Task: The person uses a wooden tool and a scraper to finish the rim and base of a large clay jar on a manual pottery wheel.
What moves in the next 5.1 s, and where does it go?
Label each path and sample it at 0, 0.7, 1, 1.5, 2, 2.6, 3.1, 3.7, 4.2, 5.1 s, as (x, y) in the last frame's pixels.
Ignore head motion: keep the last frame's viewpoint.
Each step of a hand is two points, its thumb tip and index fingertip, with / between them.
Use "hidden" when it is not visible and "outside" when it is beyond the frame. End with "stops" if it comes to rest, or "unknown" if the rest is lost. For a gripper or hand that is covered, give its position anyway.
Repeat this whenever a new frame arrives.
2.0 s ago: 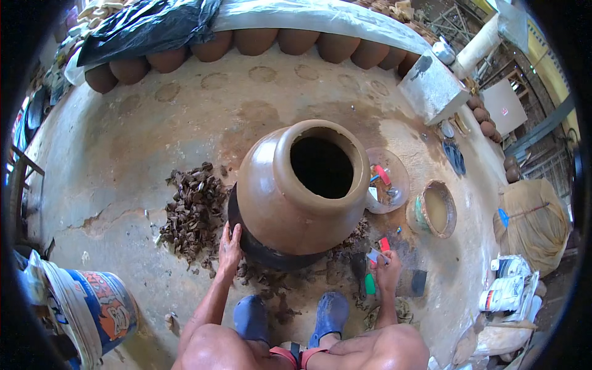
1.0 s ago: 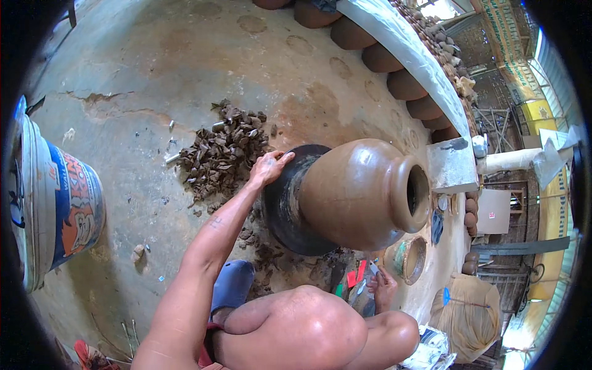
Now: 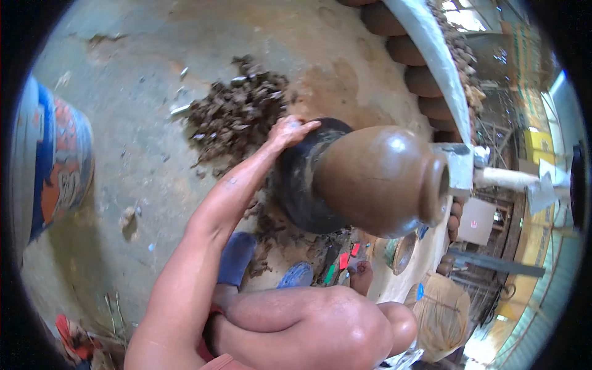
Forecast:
large brown clay jar: (381, 181) (381, 181) (388, 181) (378, 183) (386, 180) (379, 180) (389, 185) (391, 182) (387, 180) (397, 186)
pale blue rectangular scraper: (352, 269) (459, 194) (446, 180) (434, 190) hidden hidden hidden (435, 208) (436, 212) (395, 245)
left hand: (318, 123)/(305, 126) (317, 122)/(303, 119) (319, 120)/(301, 125) (291, 233)/(280, 227) (284, 191)/(270, 185) (285, 215)/(275, 215) (287, 197)/(277, 194) (269, 158)/(264, 155) (276, 183)/(261, 179) (272, 152)/(263, 139)
right hand: (348, 269)/(356, 266) (464, 211)/(463, 200) (446, 196)/(444, 186) (441, 196)/(440, 193) (434, 197)/(432, 193) (410, 198)/(408, 193) (412, 206)/(407, 201) (432, 203)/(422, 194) (431, 204)/(422, 192) (397, 241)/(397, 232)

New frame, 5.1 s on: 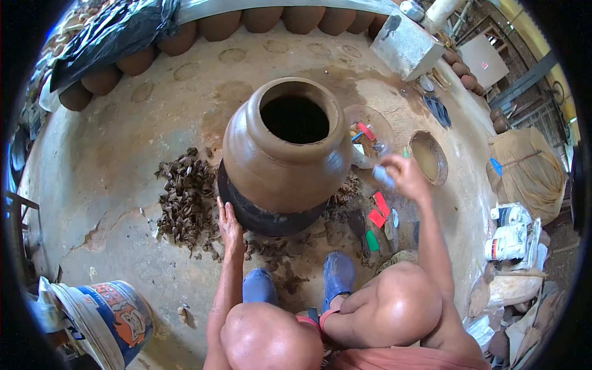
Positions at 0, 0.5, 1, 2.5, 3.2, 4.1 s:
black pottery wheel: (268, 203) (294, 195) stops
pale blue rectangular scraper: (383, 176) (373, 217) stops
white curved scraper: (395, 218) (395, 218) (395, 218) (399, 220) (353, 113) (387, 213)
left hand: (227, 202)/(220, 197) (214, 198)/(216, 198) (202, 208)/(204, 214) (215, 228)/(213, 225) (225, 215)/(224, 213) (224, 211)/(226, 211)
right hand: (389, 168)/(383, 159) (375, 205)/(377, 200) (365, 222)/(365, 223) (398, 226)/(399, 222) (350, 122)/(347, 111) (390, 211)/(388, 206)

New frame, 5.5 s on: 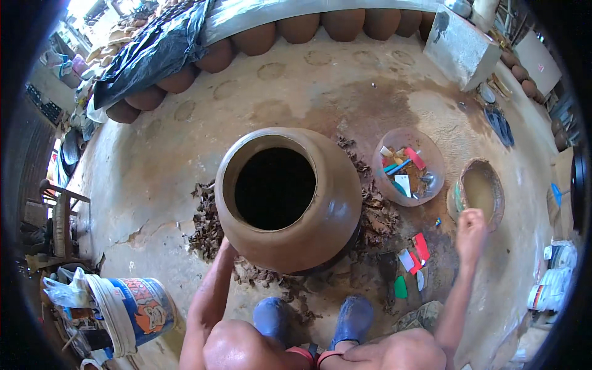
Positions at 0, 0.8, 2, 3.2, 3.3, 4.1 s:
black pottery wheel: (305, 250) (296, 243) (292, 246) (292, 246) (292, 246) (301, 240)
left hand: (245, 215)/(249, 209) (293, 270)/(300, 274) (254, 237)/(276, 245) (284, 261)/(299, 265) (270, 250)/(287, 255) (293, 266)/(303, 267)
right hand: (463, 217)/(464, 208) (345, 255)/(346, 201) (319, 266)/(333, 208) (304, 282)/(331, 213) (303, 283)/(331, 213) (283, 290)/(324, 215)

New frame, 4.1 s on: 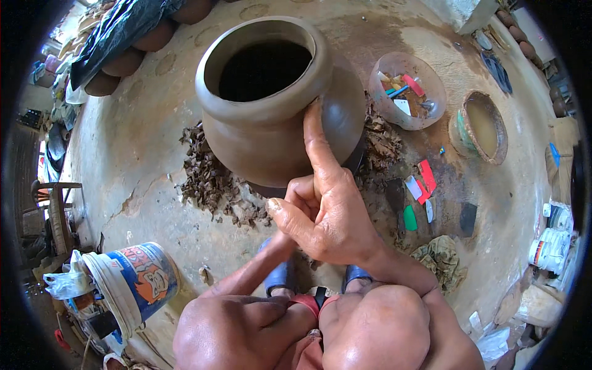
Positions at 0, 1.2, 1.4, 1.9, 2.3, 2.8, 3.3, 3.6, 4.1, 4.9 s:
large brown clay jar: (279, 102) (263, 108) (261, 111) (260, 109) (258, 112) (258, 112) (258, 112) (258, 112) (258, 112) (302, 111)
black pottery wheel: (296, 166) (326, 157) (322, 159) (324, 153) (328, 151) (328, 151) (328, 151) (328, 151) (328, 151) (280, 160)
white curved scraper: (429, 211) (429, 211) (429, 211) (429, 211) (429, 211) (429, 211) (440, 194) (437, 190) stops
small folded beige cloth: (422, 218) (422, 218) (422, 218) (422, 218) (422, 218) (422, 218) (422, 218) (474, 183) (499, 153) (285, 15)
left hand: (290, 199)/(301, 201) (247, 189)/(260, 190) (251, 187)/(264, 188) (238, 181)/(250, 183) (240, 180)/(253, 180) (237, 180)/(252, 181) (235, 185)/(251, 183) (239, 185)/(255, 183) (239, 190)/(254, 188) (252, 115)/(258, 123)
right hand: (281, 206)/(321, 110) (253, 249)/(250, 173) (346, 226)/(343, 195) (424, 281)/(433, 267) (431, 286)/(435, 279) (436, 233)/(448, 222) (435, 205)/(436, 205) (422, 210)/(427, 209) (445, 203)/(442, 201) (319, 20)/(279, 14)

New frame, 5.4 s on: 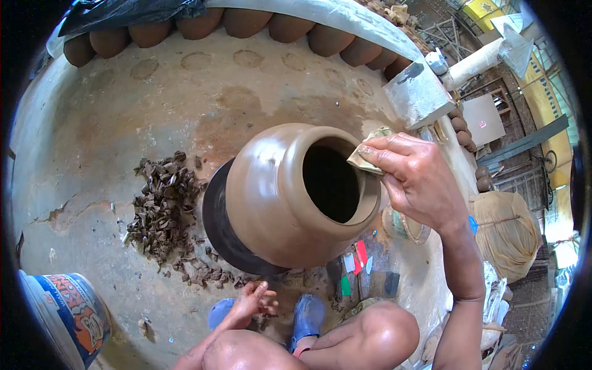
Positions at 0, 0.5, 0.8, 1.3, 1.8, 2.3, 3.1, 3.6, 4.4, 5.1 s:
small folded beige cloth: (369, 153) (372, 155) (374, 170) (373, 154) (355, 149) (367, 162) (371, 159) (371, 174) (358, 150) (356, 164)
left hand: (257, 275)/(255, 276) (248, 264)/(246, 266) (208, 221)/(214, 225) (222, 242)/(225, 248) (221, 230)/(219, 232) (238, 250)/(237, 253) (206, 228)/(214, 232) (223, 241)/(225, 245) (212, 240)/(203, 235) (220, 235)/(220, 239)
right hand: (388, 171)/(366, 152) (393, 178)/(375, 161) (398, 190)/(382, 174) (396, 177)/(377, 155) (378, 173)/(363, 150) (381, 184)/(375, 166) (385, 181)/(374, 163) (389, 196)/(382, 181) (374, 173)/(366, 151) (374, 182)/(374, 169)

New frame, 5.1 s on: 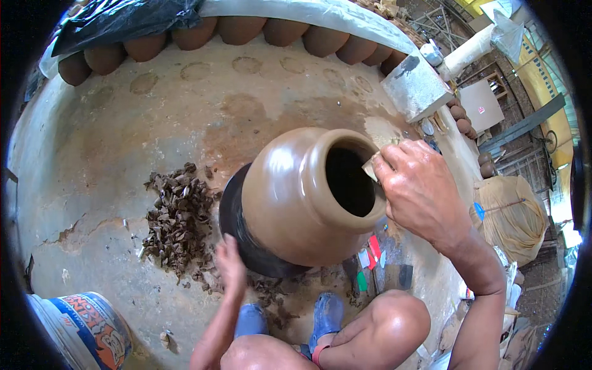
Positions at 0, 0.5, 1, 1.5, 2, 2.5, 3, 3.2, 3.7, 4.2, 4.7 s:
small folded beige cloth: (374, 166) (375, 173) (379, 176) (380, 177) (383, 185) (387, 166) (393, 191) (393, 194) (384, 159) (378, 169) (416, 180)
left hand: (239, 242)/(238, 245) (258, 257)/(262, 260) (246, 250)/(249, 251) (255, 255)/(252, 257) (270, 269)/(273, 275) (263, 268)/(265, 271) (263, 269)/(270, 276) (242, 254)/(243, 257) (244, 257)/(237, 255) (243, 256)/(240, 256) (223, 247)/(224, 248)
right hand: (390, 181)/(389, 168) (398, 194)/(391, 174) (400, 194)/(396, 179) (398, 193)/(393, 179) (404, 200)/(400, 190) (402, 184)/(384, 161) (409, 204)/(396, 184) (409, 208)/(395, 187) (403, 181)/(386, 158) (392, 183)/(393, 176) (418, 191)/(412, 172)

